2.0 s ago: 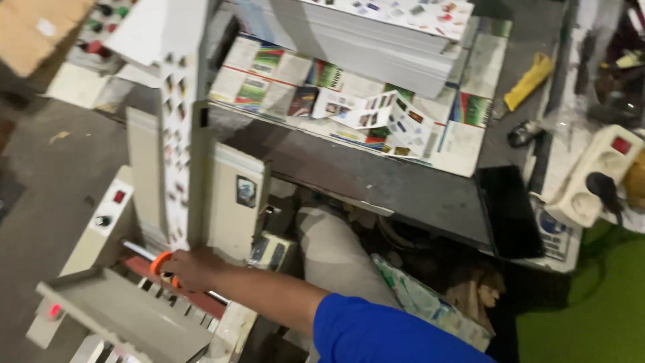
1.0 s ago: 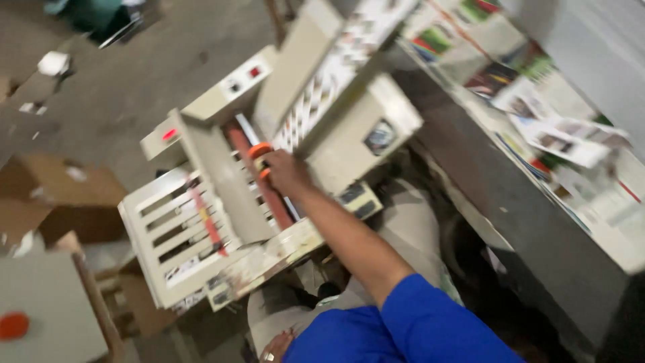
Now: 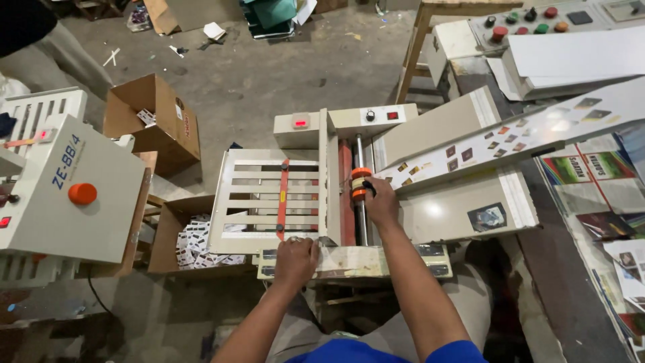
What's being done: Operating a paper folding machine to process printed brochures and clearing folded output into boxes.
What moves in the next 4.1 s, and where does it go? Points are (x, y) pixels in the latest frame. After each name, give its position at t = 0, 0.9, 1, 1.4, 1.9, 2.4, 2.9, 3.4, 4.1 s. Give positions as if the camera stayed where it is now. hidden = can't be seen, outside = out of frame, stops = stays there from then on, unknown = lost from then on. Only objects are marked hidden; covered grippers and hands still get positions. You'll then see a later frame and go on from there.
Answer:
stack of long printed paper strips: (519, 135) (508, 145) (496, 150) (485, 151) (504, 141) (546, 117) (546, 122) (537, 126) (518, 139)

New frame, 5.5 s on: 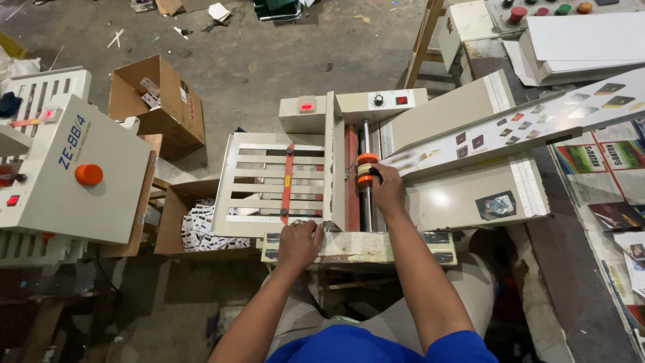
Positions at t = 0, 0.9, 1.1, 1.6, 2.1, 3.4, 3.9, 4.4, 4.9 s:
stack of long printed paper strips: (529, 124) (522, 127) (521, 127) (532, 125) (560, 109) (563, 110) (562, 109) stops

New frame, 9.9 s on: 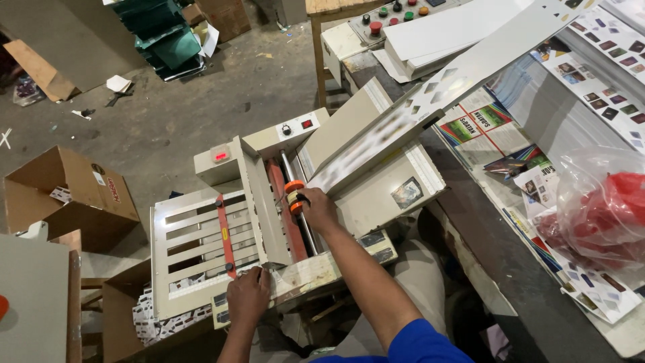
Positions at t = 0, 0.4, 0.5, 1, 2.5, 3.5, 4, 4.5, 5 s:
stack of long printed paper strips: (428, 98) (428, 98) (426, 96) (424, 107) (418, 113) stops

